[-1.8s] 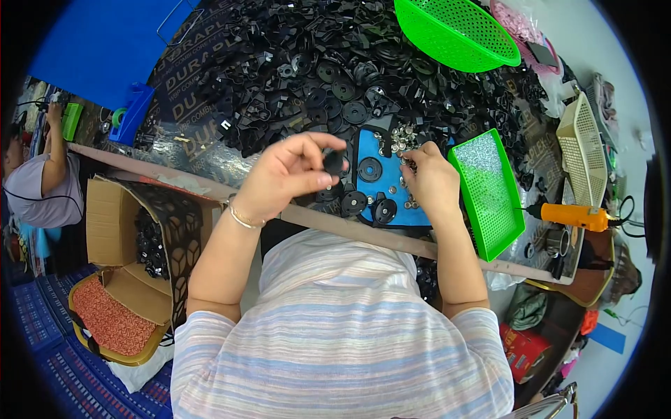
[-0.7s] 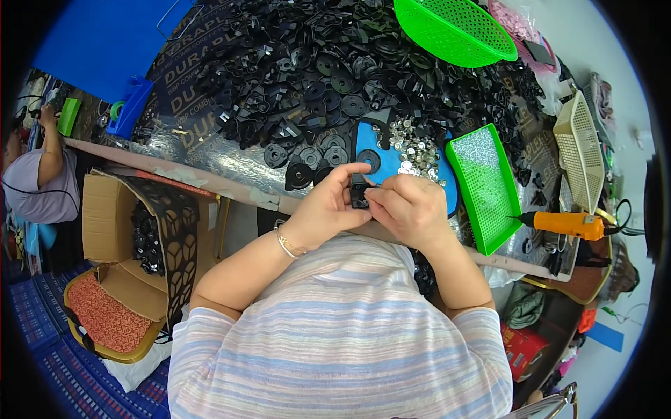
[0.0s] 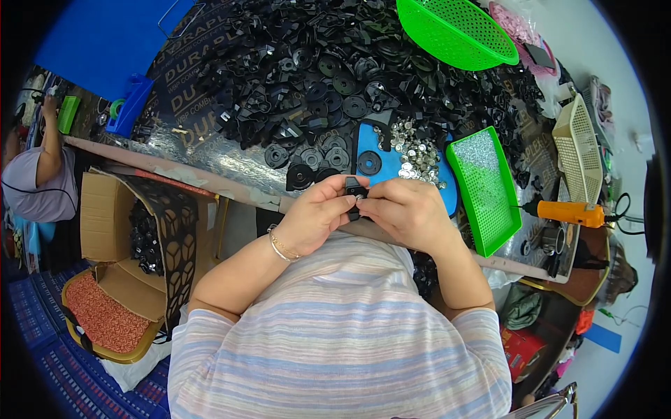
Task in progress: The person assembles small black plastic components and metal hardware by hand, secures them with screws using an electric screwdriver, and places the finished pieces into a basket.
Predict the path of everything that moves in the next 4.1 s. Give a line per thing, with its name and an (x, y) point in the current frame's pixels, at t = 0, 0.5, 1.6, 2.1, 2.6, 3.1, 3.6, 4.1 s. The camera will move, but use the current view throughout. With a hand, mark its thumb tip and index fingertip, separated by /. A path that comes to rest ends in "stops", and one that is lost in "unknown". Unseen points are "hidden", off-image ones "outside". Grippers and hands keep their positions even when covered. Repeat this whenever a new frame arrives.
orange electric screwdriver: (568, 213) (568, 213) (568, 213) (568, 213) (573, 223) (572, 233) (570, 230) (577, 243)
black plastic base piece: (355, 196) (347, 195) (357, 185) (361, 205) (413, 234) (433, 214) stops
black plastic cover disc: (354, 107) (354, 106) (359, 183) (366, 207) (420, 235) (444, 215) stops
left hand: (353, 199)/(367, 182) (336, 206)/(351, 176) (345, 194)/(355, 168) (361, 211)/(364, 192) (414, 240)/(419, 225) (435, 220)/(437, 205) stops
right hand: (373, 212)/(369, 205) (366, 120)/(366, 99) (366, 205)/(360, 150) (451, 194)/(476, 176) (554, 203)/(572, 200) (535, 207)/(549, 204) (526, 205)/(539, 203) (545, 242)/(549, 224)

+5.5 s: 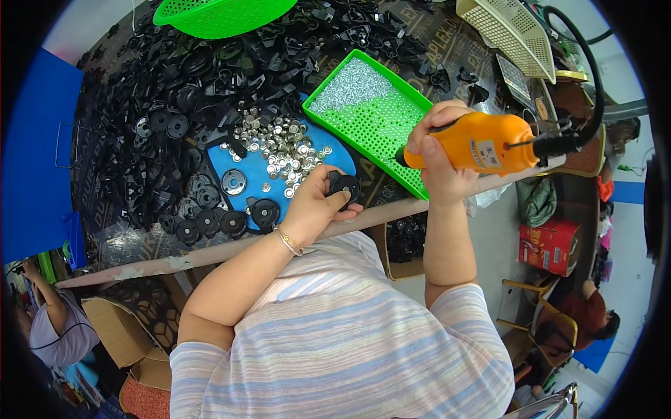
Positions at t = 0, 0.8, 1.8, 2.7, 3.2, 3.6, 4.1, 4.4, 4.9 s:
orange electric screwdriver: (474, 145) (490, 157) (431, 187) (481, 128) (479, 128) (490, 136) (459, 206) (445, 205) (436, 209)
left hand: (348, 195)/(347, 178) (348, 195)/(347, 178) (349, 192)/(347, 178) (347, 197)/(352, 175) (347, 196)/(351, 174) (354, 212)/(353, 175) stops
right hand: (417, 138)/(436, 122) (442, 146)/(460, 125) (363, 192)/(380, 161) (433, 117)/(449, 105) (432, 115)/(446, 104) (441, 122)/(460, 109) (395, 219)/(413, 182) (376, 221)/(394, 183) (362, 219)/(379, 189)

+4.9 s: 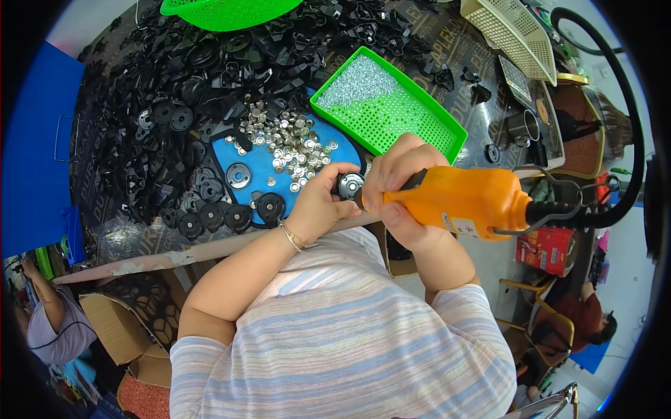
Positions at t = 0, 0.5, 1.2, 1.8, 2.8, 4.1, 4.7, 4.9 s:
orange electric screwdriver: (453, 199) (504, 193) (488, 179) (482, 179) (475, 124) (469, 179) (502, 176) (499, 140)
round green basket: (231, 5) (231, 5) (207, 30) (182, 76) stops
black plastic base piece: (350, 186) (341, 170) (177, 116) stops
black plastic cover disc: (351, 185) (342, 169) (177, 116) stops
round black plastic assembly: (269, 206) (269, 206) (269, 206) (269, 206) (336, 194) hidden (340, 187) (340, 186)
left hand: (358, 206)/(358, 171) (351, 184)/(345, 145) (221, 99)/(223, 97) (241, 187)/(234, 173) (340, 193)/(336, 181) unknown
right hand: (372, 212)/(389, 183) (476, 217)/(474, 169) (457, 181)/(464, 152) (478, 198)/(465, 139) (450, 118)/(455, 96) (448, 199)/(429, 146) (495, 196)/(475, 135) (482, 137)/(482, 110)

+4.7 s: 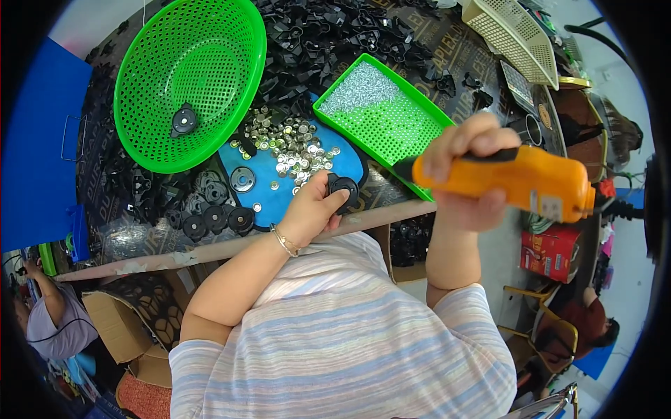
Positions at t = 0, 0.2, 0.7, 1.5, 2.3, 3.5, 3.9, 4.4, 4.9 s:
orange electric screwdriver: (499, 179) (498, 145) (491, 143) (496, 189) (457, 188) (489, 131) (491, 128) (466, 207) (443, 205)
left hand: (348, 192)/(345, 191) (347, 192)/(344, 190) (344, 192)/(343, 188) (347, 192)/(344, 189) (349, 194)/(344, 194) (345, 195)/(352, 181) (352, 207)/(352, 180) (356, 215)/(354, 180) (355, 215)/(354, 181)
right hand: (491, 198)/(472, 139) (480, 142)/(481, 115) (463, 134)/(471, 115) (497, 207)/(474, 154) (400, 225)/(396, 163) (461, 120)/(471, 106) (467, 119)/(474, 106) (442, 242)/(422, 176) (392, 244)/(384, 189)

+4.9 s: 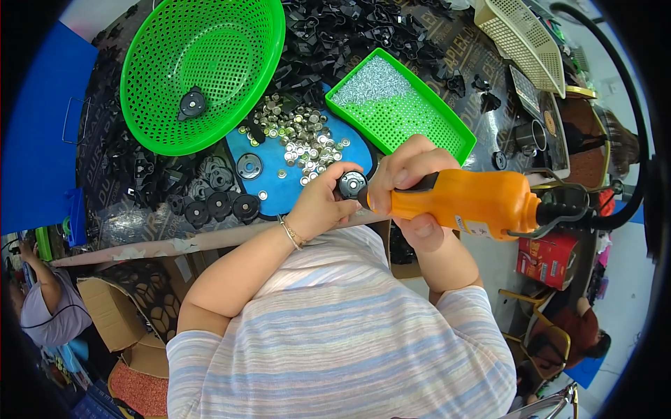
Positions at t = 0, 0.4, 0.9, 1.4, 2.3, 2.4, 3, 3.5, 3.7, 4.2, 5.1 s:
orange electric screwdriver: (457, 200) (485, 207) (475, 129) (475, 124) (501, 135) (499, 134) (516, 153) (486, 178) (482, 180) (481, 191) (489, 147)
round black plastic assembly: (352, 185) (360, 179) (185, 58) (218, 129) stops
round black plastic assembly: (246, 207) (246, 207) (246, 207) (246, 207) (258, 208) (286, 209) (356, 186) stops
left hand: (360, 208)/(361, 174) (357, 203)/(356, 164) (210, 111)/(183, 61) (233, 204)/(218, 169) (261, 217)/(254, 201) (293, 214)/(287, 197) (358, 188)/(355, 177) stops
right hand: (407, 237)/(399, 181) (507, 250)/(480, 194) (444, 122)/(456, 96) (464, 121)/(458, 86) (479, 123)/(484, 107) (473, 121)/(482, 107) (507, 150)/(502, 119) (469, 194)/(456, 143) (461, 192)/(451, 144) (454, 223)/(442, 165) (462, 144)/(464, 120)

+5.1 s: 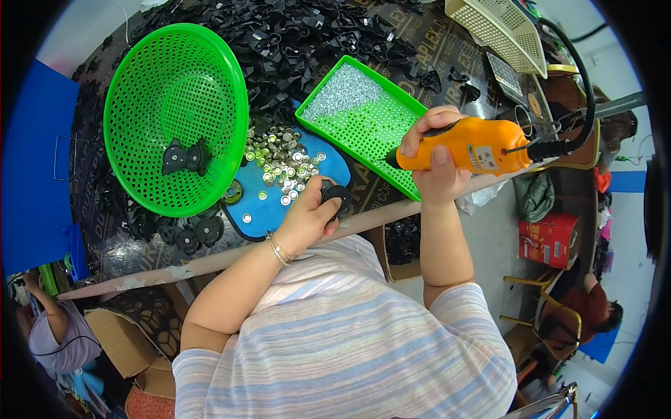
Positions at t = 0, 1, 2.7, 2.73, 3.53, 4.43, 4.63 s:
orange electric screwdriver: (463, 147) (440, 195) (490, 167) (488, 178) (436, 222) (467, 197) (484, 175)
round black plastic assembly: (337, 200) (336, 197) (337, 198) (337, 198) (339, 197) (143, 111) (158, 152)
left hand: (340, 202)/(338, 193) (343, 201)/(339, 191) (346, 221)/(347, 183) (346, 221)/(348, 183) (343, 220)/(346, 183) (188, 187)/(151, 156) (197, 241)/(179, 243)
right hand: (433, 148)/(434, 121) (391, 224)/(380, 168) (500, 180)/(479, 130) (503, 195)/(479, 140) (384, 261)/(377, 204) (488, 225)/(465, 162) (503, 194)/(484, 137)

